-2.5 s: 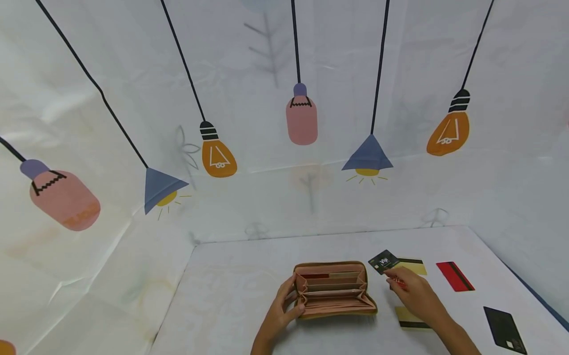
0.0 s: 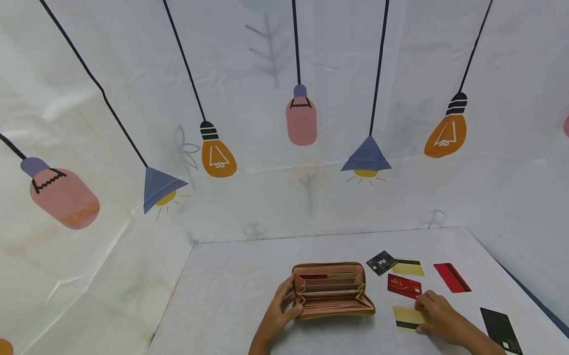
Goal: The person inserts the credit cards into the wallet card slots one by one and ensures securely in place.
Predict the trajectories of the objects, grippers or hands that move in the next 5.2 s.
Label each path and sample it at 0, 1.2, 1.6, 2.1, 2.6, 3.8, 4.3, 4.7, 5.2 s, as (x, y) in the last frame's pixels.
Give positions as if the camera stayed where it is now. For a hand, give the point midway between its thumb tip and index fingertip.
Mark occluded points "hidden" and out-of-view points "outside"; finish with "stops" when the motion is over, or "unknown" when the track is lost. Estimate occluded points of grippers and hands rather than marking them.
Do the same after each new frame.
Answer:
gold card with black stripe: (410, 319) (417, 321) (411, 303) (388, 276) (361, 271) (322, 262) (318, 266) (317, 263) (315, 263)
right hand: (420, 326) (422, 321) (419, 307) (399, 281) (371, 277) (331, 268) (327, 271) stops

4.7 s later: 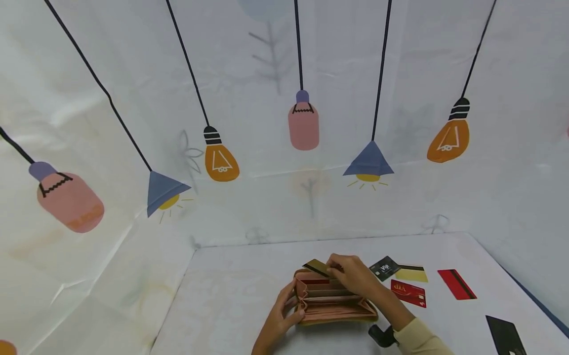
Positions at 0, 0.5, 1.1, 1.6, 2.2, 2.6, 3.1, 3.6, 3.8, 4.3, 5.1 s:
gold card with black stripe: (319, 268) (317, 268) (318, 272) (317, 271) (313, 274) (313, 275) (311, 276) (311, 276) hidden hidden hidden
right hand: (328, 274) (326, 274) (326, 277) (322, 273) (320, 274) (320, 275) (320, 279) (319, 280) stops

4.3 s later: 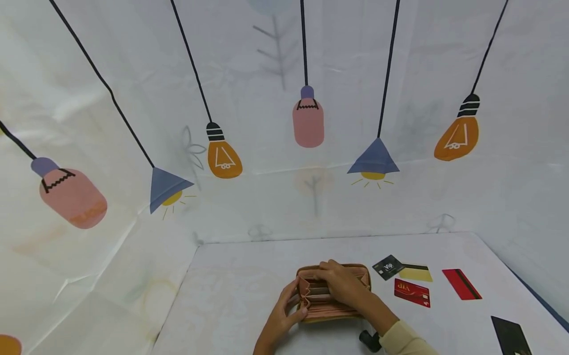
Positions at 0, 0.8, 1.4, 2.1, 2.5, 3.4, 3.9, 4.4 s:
right hand: (317, 281) (318, 281) (318, 281) (335, 288) (365, 284) (427, 294) (464, 309) (501, 334)

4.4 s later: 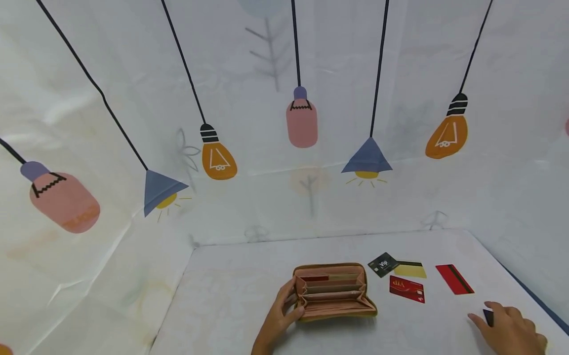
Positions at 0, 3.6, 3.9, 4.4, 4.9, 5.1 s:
black credit card: (491, 319) (460, 313) (440, 303) (402, 281) (375, 267) (366, 263)
right hand: (493, 327) (478, 319) (454, 307) (412, 286) (386, 273) (378, 271)

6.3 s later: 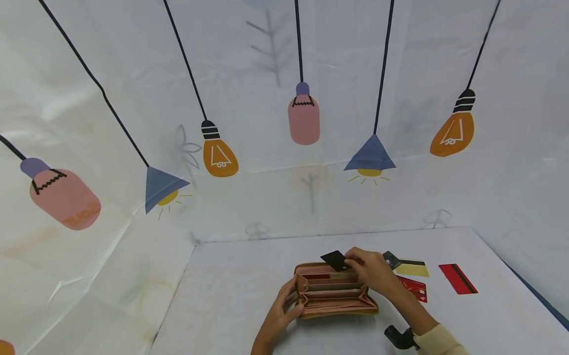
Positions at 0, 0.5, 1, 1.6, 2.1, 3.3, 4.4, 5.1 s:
black credit card: (336, 260) (338, 263) (345, 266) (344, 268) (344, 269) (341, 273) hidden hidden
right hand: (347, 265) (348, 266) (354, 266) (355, 274) (354, 271) (351, 276) (348, 276) (350, 282)

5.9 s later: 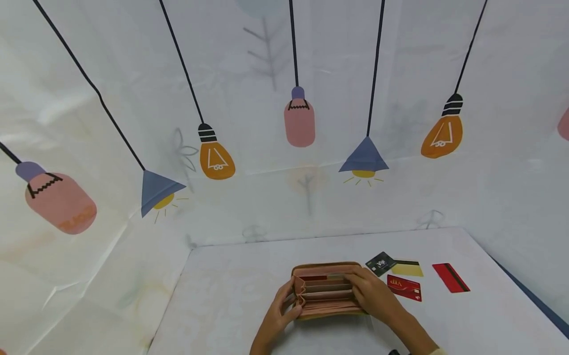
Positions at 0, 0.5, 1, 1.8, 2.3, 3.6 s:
right hand: (349, 283) (361, 279) (399, 278) (411, 290) (412, 291) (420, 291)

